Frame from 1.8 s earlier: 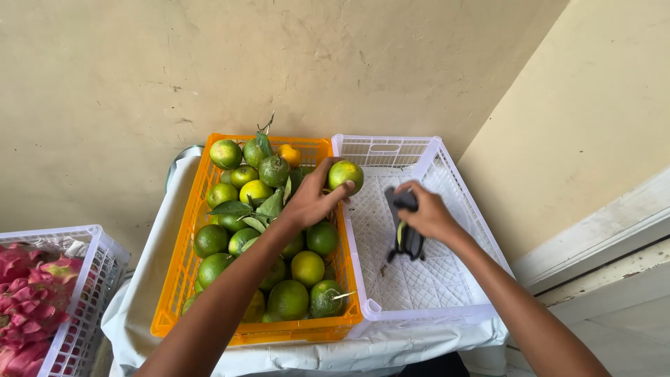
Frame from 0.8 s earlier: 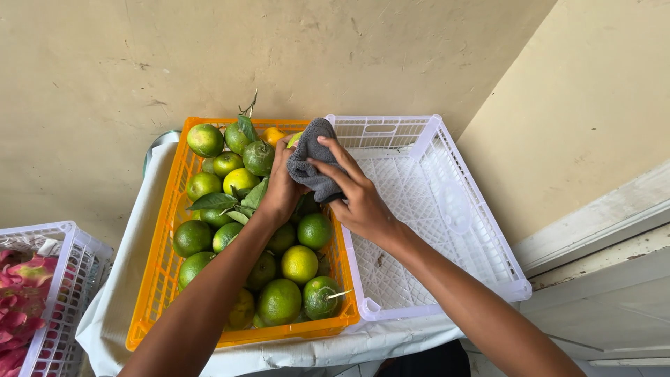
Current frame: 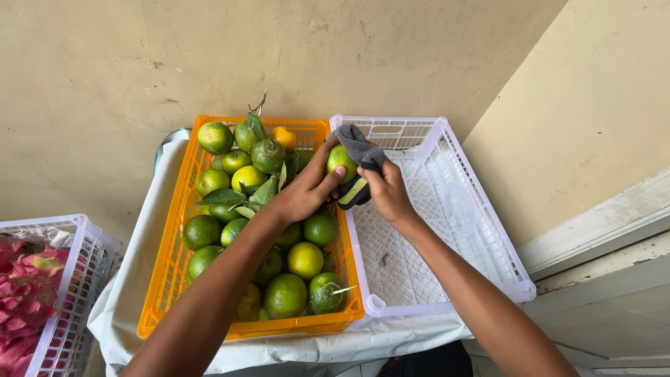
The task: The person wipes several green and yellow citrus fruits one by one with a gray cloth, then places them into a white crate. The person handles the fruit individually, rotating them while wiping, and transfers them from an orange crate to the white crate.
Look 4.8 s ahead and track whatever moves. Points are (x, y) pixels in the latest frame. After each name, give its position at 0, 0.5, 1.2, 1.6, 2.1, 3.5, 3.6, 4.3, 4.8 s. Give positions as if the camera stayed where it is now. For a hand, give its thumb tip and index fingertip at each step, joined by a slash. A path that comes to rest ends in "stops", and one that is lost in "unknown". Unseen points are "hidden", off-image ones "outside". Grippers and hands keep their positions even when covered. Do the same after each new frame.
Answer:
green citrus fruit: (342, 163) (344, 166) (347, 169) (347, 169) (342, 159) (322, 144) (327, 149) (341, 174) (339, 162)
gray cloth with black trim: (361, 160) (333, 160) (362, 181) (361, 186) (357, 178) (342, 169) (346, 169) (355, 193) (370, 157)
left hand: (339, 169)/(340, 140) (314, 157)/(328, 158) (341, 186)/(355, 156) (330, 182)/(357, 161) (332, 161)/(335, 142) (334, 161)/(309, 131) (339, 167)/(322, 129) (332, 191)/(353, 155) (341, 183)/(340, 134)
right hand: (356, 168)/(354, 168) (352, 189)/(319, 153) (368, 164)/(363, 161) (371, 166)/(363, 162) (364, 176)/(358, 142) (350, 181)/(341, 140) (352, 179)/(343, 136) (370, 184)/(364, 172) (386, 163)/(383, 149)

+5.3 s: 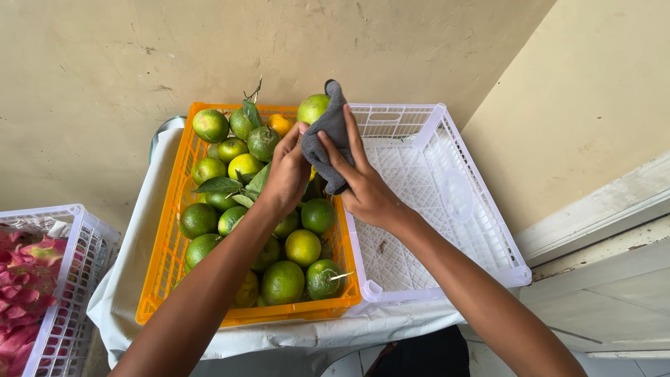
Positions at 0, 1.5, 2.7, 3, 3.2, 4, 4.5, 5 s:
green citrus fruit: (315, 112) (336, 140) (338, 150) (342, 149) (345, 149) (355, 116) (373, 114) (364, 130)
gray cloth with black trim: (330, 140) (352, 149) (351, 154) (351, 162) (351, 175) (367, 130) (385, 133) (427, 121)
left hand: (306, 130)/(321, 119) (345, 162)/(339, 113) (339, 171)/(342, 120) (336, 168)/(348, 134) (336, 169)/(355, 136) (363, 117)/(353, 95) (374, 132)/(388, 105) (341, 151)/(346, 148)
right hand: (349, 181)/(314, 134) (354, 168)/(353, 142) (355, 170)/(354, 125) (364, 160)/(360, 144) (364, 164)/(350, 158) (369, 150)/(372, 109) (382, 150)/(396, 106) (435, 139)/(452, 113)

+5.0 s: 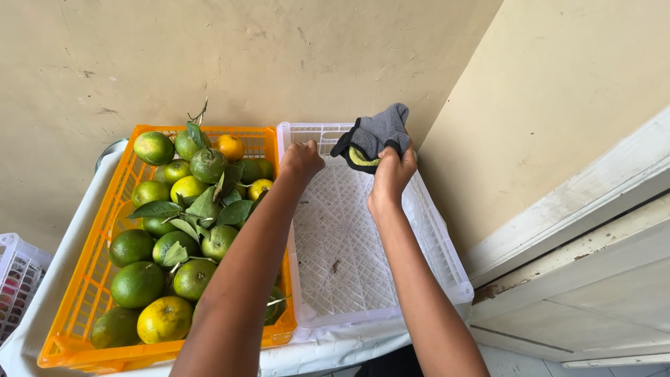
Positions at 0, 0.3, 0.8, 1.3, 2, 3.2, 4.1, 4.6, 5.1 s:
green citrus fruit: (312, 148) (309, 157) (304, 170) (304, 170) (304, 170) hidden hidden hidden hidden
small yellow-orange citrus fruit: (230, 147) (230, 147) (230, 147) (246, 150) (277, 156) (263, 165) (250, 148) (264, 164) (270, 165)
gray cloth with black trim: (375, 138) (367, 139) (368, 140) (362, 141) (326, 138) (286, 158) (269, 165) (285, 165) (264, 159)
left hand: (303, 168)/(307, 165) (309, 161)/(309, 161) (303, 152)/(307, 148) (241, 148)/(229, 135) (291, 170)/(281, 134) (276, 181)/(263, 136) (248, 154)/(258, 141) (279, 181)/(264, 141) (267, 169)/(248, 132)
right hand: (383, 156)/(399, 131) (372, 155)/(384, 128) (373, 157)/(383, 134) (368, 157)/(376, 129) (334, 152)/(354, 113) (291, 183)/(286, 143) (279, 188)/(260, 156) (289, 182)/(286, 143) (279, 191)/(252, 159)

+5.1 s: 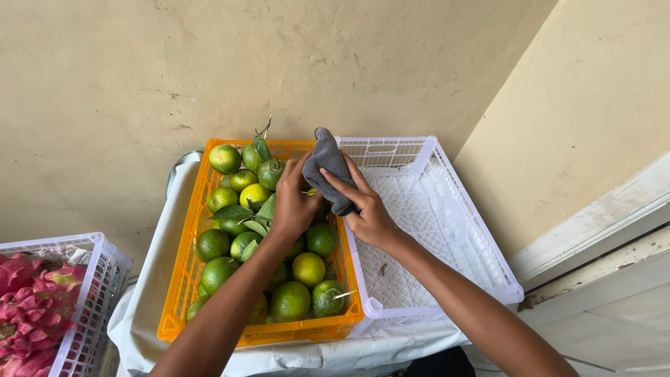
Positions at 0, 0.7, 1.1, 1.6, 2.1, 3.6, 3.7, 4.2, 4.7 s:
small yellow-orange citrus fruit: (335, 176) (342, 177) (336, 174) (342, 172) hidden (323, 168) stops
gray cloth with black trim: (330, 171) (349, 191) (346, 177) (351, 177) (334, 171) (340, 170) stops
left hand: (326, 180)/(312, 147) (346, 196)/(343, 158) (335, 188)/(332, 150) (347, 192)/(336, 153) (329, 180)/(328, 157) (333, 171)/(328, 159) stops
right hand: (339, 199)/(321, 170) (355, 193)/(350, 175) (349, 191)/(348, 153) (352, 192)/(353, 152) (350, 194)/(326, 163) (353, 194)/(335, 160) stops

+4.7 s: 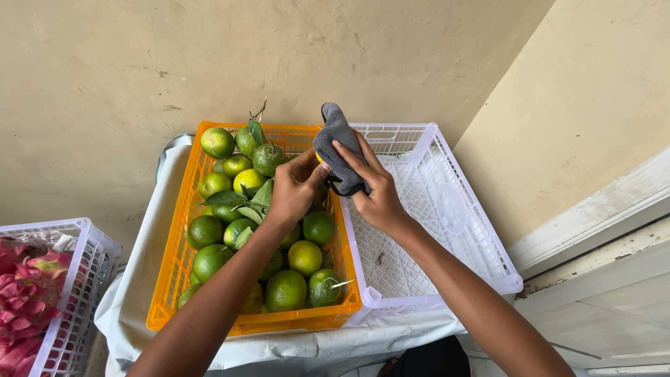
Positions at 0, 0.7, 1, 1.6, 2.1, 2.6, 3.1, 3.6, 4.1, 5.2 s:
small yellow-orange citrus fruit: (325, 156) (333, 158) (338, 164) (334, 162) (325, 168) (329, 167) (333, 166) (337, 165) (323, 150) (285, 149)
gray cloth with black trim: (340, 152) (346, 165) (345, 176) (343, 163) (338, 165) (331, 159) (326, 166) (353, 164) (350, 161) (340, 181)
left hand: (332, 161)/(328, 142) (330, 173)/(320, 141) (335, 181)/(329, 148) (340, 178)/(329, 147) (335, 176)/(328, 160) (330, 173)/(339, 176) (327, 167)/(336, 158) (340, 180)/(334, 144) (333, 162)/(322, 140) (285, 142)/(281, 151)
right hand: (355, 179)/(337, 142) (350, 183)/(349, 140) (354, 189)/(349, 149) (348, 183)/(350, 142) (357, 182)/(336, 147) (325, 194)/(341, 142) (349, 177)/(335, 148) (352, 176)/(348, 153) (345, 177)/(362, 145) (369, 148)/(371, 156)

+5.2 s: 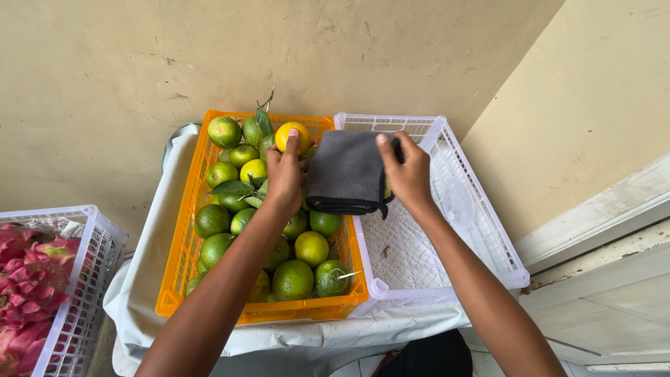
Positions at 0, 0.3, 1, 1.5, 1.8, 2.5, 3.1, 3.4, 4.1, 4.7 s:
small yellow-orange citrus fruit: (293, 139) (297, 140) (303, 135) (330, 142) (352, 163) (355, 159) (359, 170) (362, 158) hidden hidden
gray cloth with black trim: (349, 173) (349, 175) (352, 178) (350, 149) (367, 159) (376, 167) (370, 178) (374, 167) (349, 167) (397, 176)
left hand: (294, 133)/(289, 142) (299, 130)/(292, 143) (306, 128)/(298, 133) (340, 154)/(331, 121) (351, 175)/(358, 140) (358, 181)/(352, 140) (349, 175)/(366, 151) (352, 168)/(351, 143) (332, 152)/(339, 154) (360, 189)/(361, 179)
right hand: (379, 140)/(381, 149) (374, 150)/(366, 157) (361, 164)/(361, 171) (343, 175)/(341, 138) (363, 149)/(355, 142) (363, 152)/(361, 148) (366, 152)/(350, 147) (379, 137)/(365, 137) (335, 184)/(328, 158) (381, 165)/(400, 142)

